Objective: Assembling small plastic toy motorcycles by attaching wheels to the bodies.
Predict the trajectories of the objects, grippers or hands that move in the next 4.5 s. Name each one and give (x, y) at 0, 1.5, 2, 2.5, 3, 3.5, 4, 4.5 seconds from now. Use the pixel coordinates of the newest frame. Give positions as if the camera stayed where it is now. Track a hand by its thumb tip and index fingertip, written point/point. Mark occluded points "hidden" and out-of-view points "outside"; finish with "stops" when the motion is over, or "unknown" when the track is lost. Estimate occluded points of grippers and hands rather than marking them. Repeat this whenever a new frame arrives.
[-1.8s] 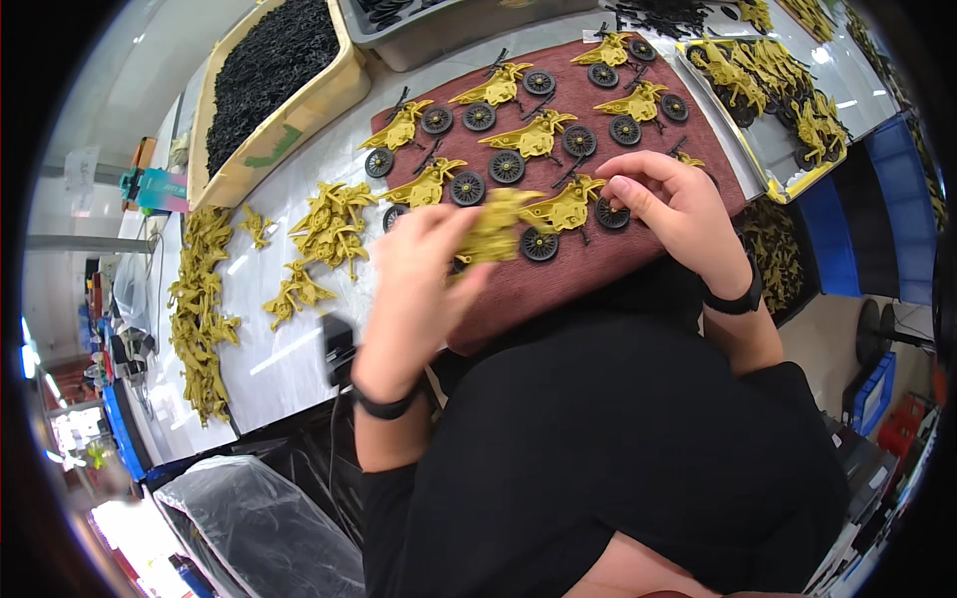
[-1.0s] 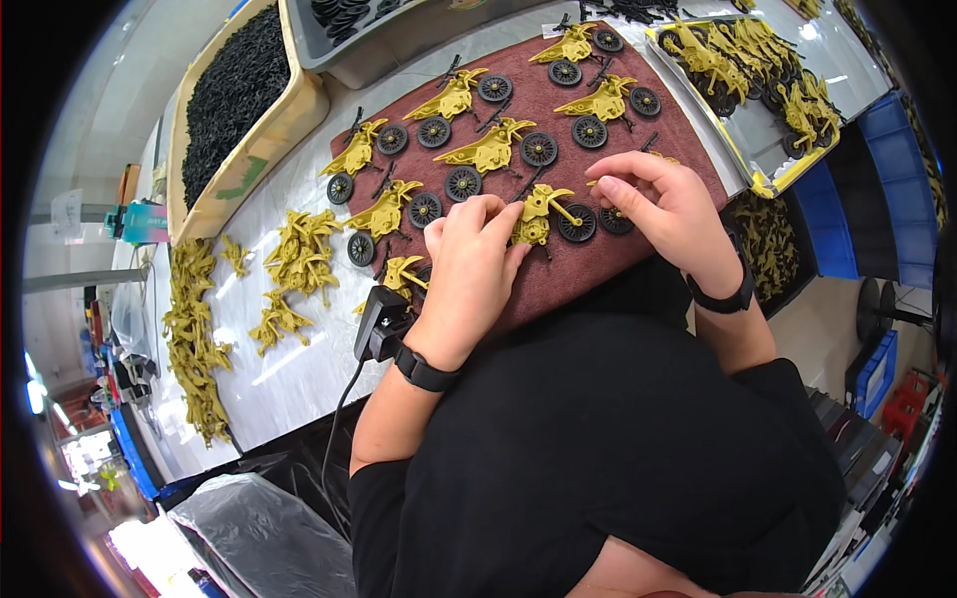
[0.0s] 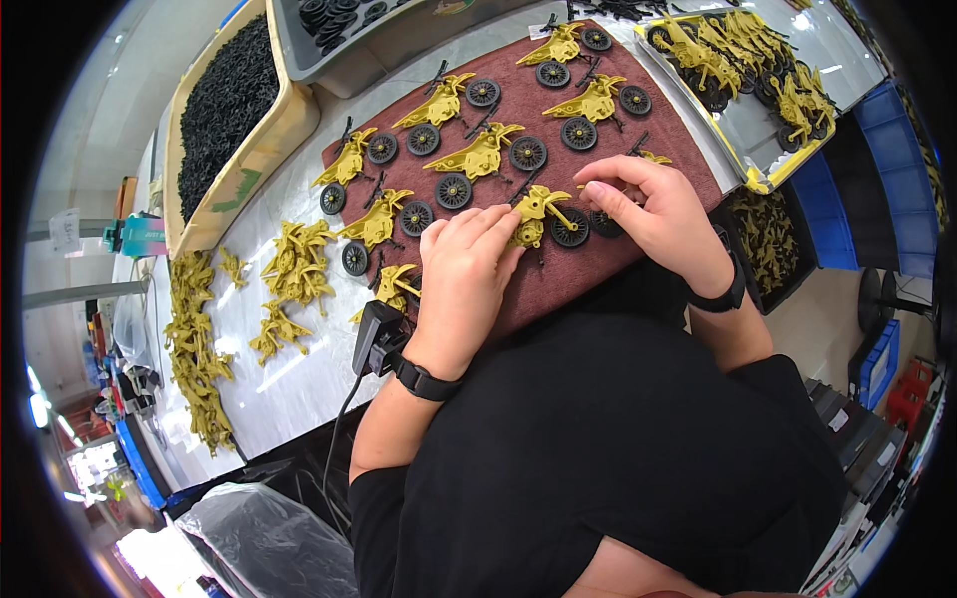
yellow toy motorcycle: (532, 220) (528, 221) (528, 217) (547, 248) (552, 266) (548, 258) (518, 217) (519, 225)
left hand: (516, 251)/(516, 215) (515, 257)/(512, 222) (516, 255)/(511, 215) (530, 298)/(530, 248) (536, 306)/(529, 272) (518, 304)/(508, 255) (490, 274)/(490, 223) (498, 289)/(503, 241)
right hand: (591, 193)/(581, 181) (584, 207)/(577, 195) (601, 198)/(570, 187) (568, 267)/(540, 213) (549, 307)/(536, 250) (559, 313)/(533, 236) (541, 274)/(558, 273) (538, 286)/(552, 285)

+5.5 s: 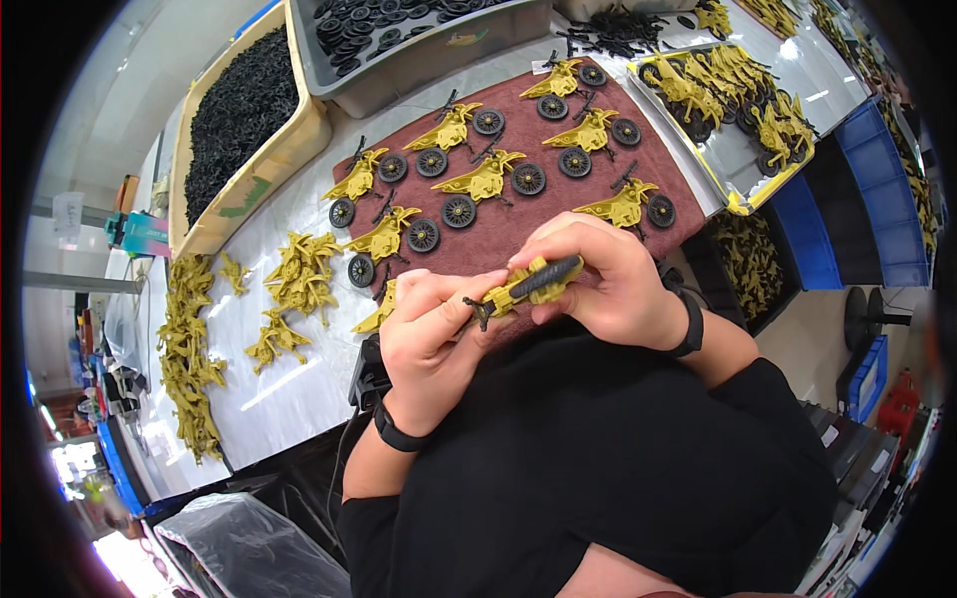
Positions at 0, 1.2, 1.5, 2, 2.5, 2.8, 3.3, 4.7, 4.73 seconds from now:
yellow toy motorcycle: (520, 289) (498, 269) (504, 255) (505, 257) (522, 290) (536, 292) (531, 290) (509, 256) (509, 256)
left hand: (505, 321)/(501, 281) (460, 285)/(451, 249) (356, 294)/(350, 277) (484, 296)/(494, 240) (507, 327)/(515, 272) (502, 326)/(517, 268) (500, 323)/(513, 266) (269, 363)/(254, 338) (270, 364)/(252, 340)
right hand: (541, 295)/(523, 251) (532, 270)/(515, 238) (531, 240)/(525, 216) (554, 239)/(525, 219) (551, 308)/(542, 256) (569, 293)/(564, 287) (573, 287)/(557, 272) (625, 192)/(611, 163) (625, 193)/(611, 164)

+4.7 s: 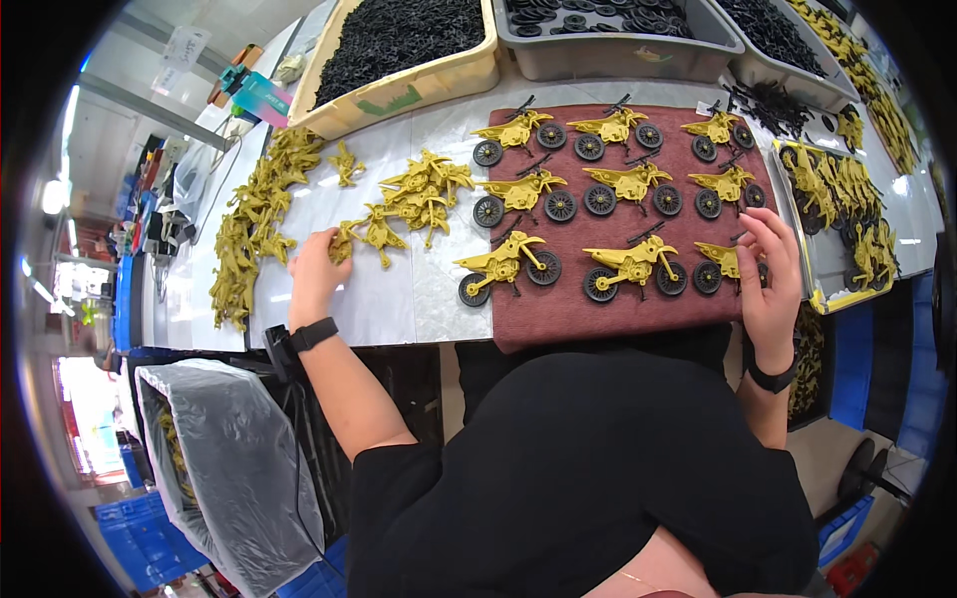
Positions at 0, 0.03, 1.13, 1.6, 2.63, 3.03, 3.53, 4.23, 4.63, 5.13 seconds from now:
yellow toy motorcycle: (724, 263) (724, 263) (744, 265) (736, 262) (769, 281) (775, 295) (787, 291) (775, 260) (762, 274) (755, 274)
yellow motorcycle body half: (342, 242) (339, 243) (740, 262) (729, 259) hidden hidden hidden hidden hidden hidden
left hand: (339, 262)/(336, 232) (339, 263)/(333, 233) (716, 277)/(731, 250) (708, 280)/(720, 251) (729, 302)/(742, 276) (738, 310)/(747, 289) (716, 301)/(743, 265) (709, 276)/(741, 258) (719, 305)/(742, 216) (706, 285)/(710, 245)
right hand: (746, 247)/(745, 218) (746, 248)/(744, 218) (753, 257)/(758, 249) (738, 261)/(750, 251) (753, 301)/(764, 267) (746, 313)/(763, 285) (766, 314)/(788, 280) (785, 269)/(781, 238) (748, 292)/(753, 257) (749, 275)/(747, 262)

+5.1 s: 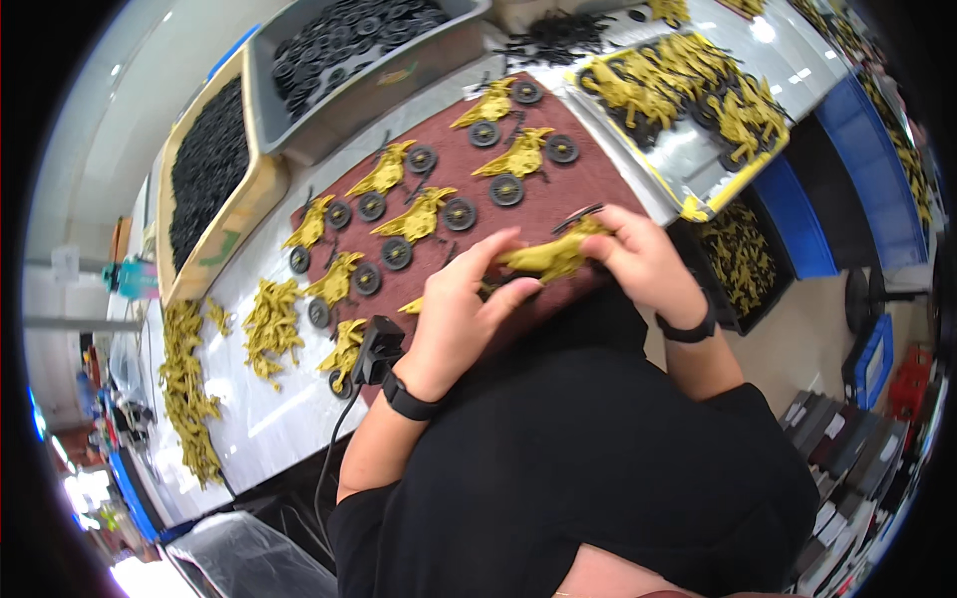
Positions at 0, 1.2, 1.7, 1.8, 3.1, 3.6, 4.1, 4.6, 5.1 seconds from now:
yellow toy motorcycle: (336, 280) (336, 280) (336, 280) (336, 280) (339, 282) (344, 278) (340, 273) (337, 324) (334, 322)
yellow motorcycle body half: hidden (265, 299) (351, 263) (354, 262) (349, 273) (354, 270) hidden hidden hidden
left hand: (528, 281)/(516, 238) (266, 312)/(249, 292) (352, 281)/(338, 252) (351, 284)/(341, 258) (343, 299)/(333, 271) (354, 300)/(340, 273) (344, 294)/(334, 274) (362, 342)/(330, 311) (371, 345)/(337, 320)
right hand: (584, 237)/(579, 223) (497, 217)/(498, 191) (373, 267)/(371, 248) (369, 261)/(369, 242) (395, 349)/(405, 314) (389, 334)/(403, 307) (381, 245)/(352, 228) (380, 311)/(346, 284) (373, 329)/(353, 246)

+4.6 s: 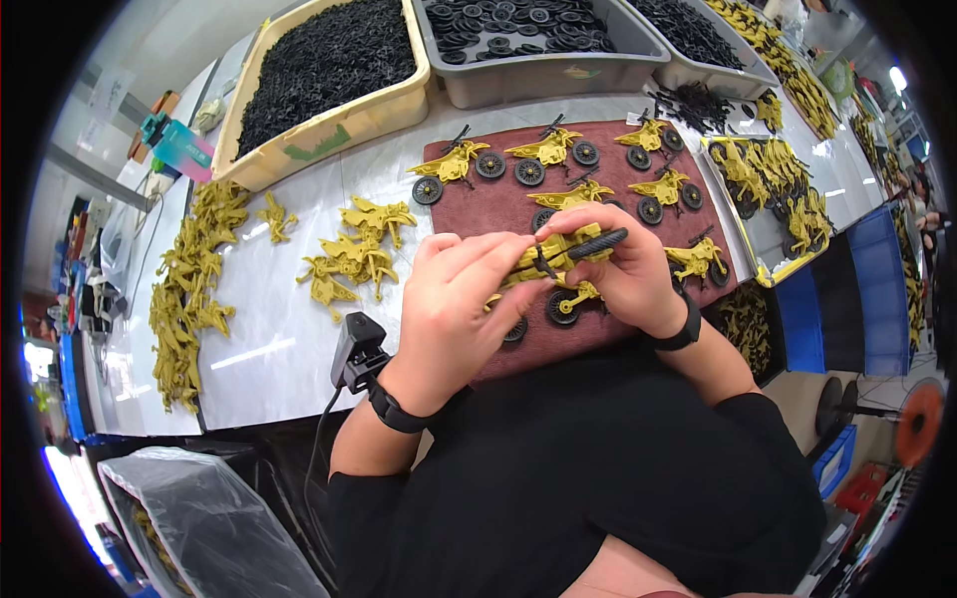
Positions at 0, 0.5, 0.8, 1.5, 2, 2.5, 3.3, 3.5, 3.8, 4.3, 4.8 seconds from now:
yellow toy motorcycle: (550, 257) (568, 253) (556, 238) (571, 250) (582, 302) (557, 268) (527, 291) (524, 293) (517, 293) (494, 236) (485, 236)
left hand: (536, 288)/(531, 244) (556, 293)/(551, 254) (535, 273)/(536, 236) (536, 293)/(540, 255) (553, 333)/(544, 299) (518, 304)/(529, 272) (497, 310)/(492, 277) (492, 309)/(489, 279) (487, 308)/(479, 275) (472, 266)/(469, 220) (406, 254)/(409, 232)
right hand: (563, 265)/(554, 225) (596, 274)/(612, 193) (584, 269)/(597, 240) (572, 294)/(595, 275) (578, 329)/(580, 267) (594, 270)/(595, 208) (554, 291)/(540, 253) (550, 295)/(537, 259) (543, 305)/(525, 267) (559, 228)/(546, 192) (615, 229)/(598, 204)

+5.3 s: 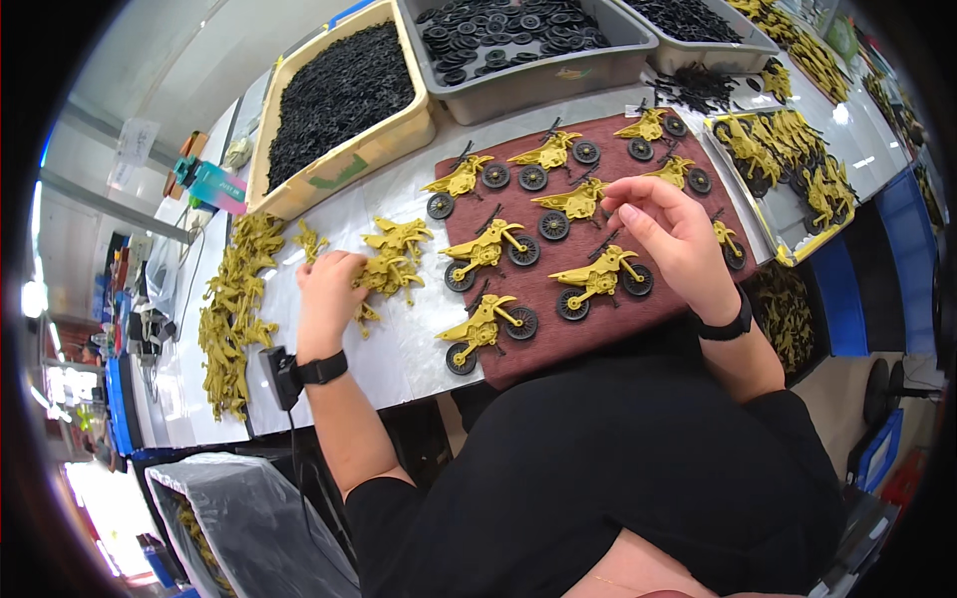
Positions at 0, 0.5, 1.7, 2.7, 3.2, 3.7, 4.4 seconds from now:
yellow toy motorcycle: (579, 203) (579, 203) (588, 198) (592, 197) (619, 222) (628, 239) (580, 232)
yellow motorcycle body half: (371, 275) (569, 194) (584, 198) hidden hidden hidden hidden
left hand: (357, 289)/(361, 264) (541, 221)/(532, 186) (568, 221)/(557, 206) (575, 217)/(568, 208) (612, 253)/(603, 221) (591, 266)/(599, 235) (562, 267)/(520, 194)
right hand: (623, 215)/(605, 196) (625, 183)/(617, 171) (596, 230)/(610, 230) (649, 179)/(634, 167) (626, 242)/(620, 199) (636, 251)/(626, 199) (616, 239)/(604, 202)

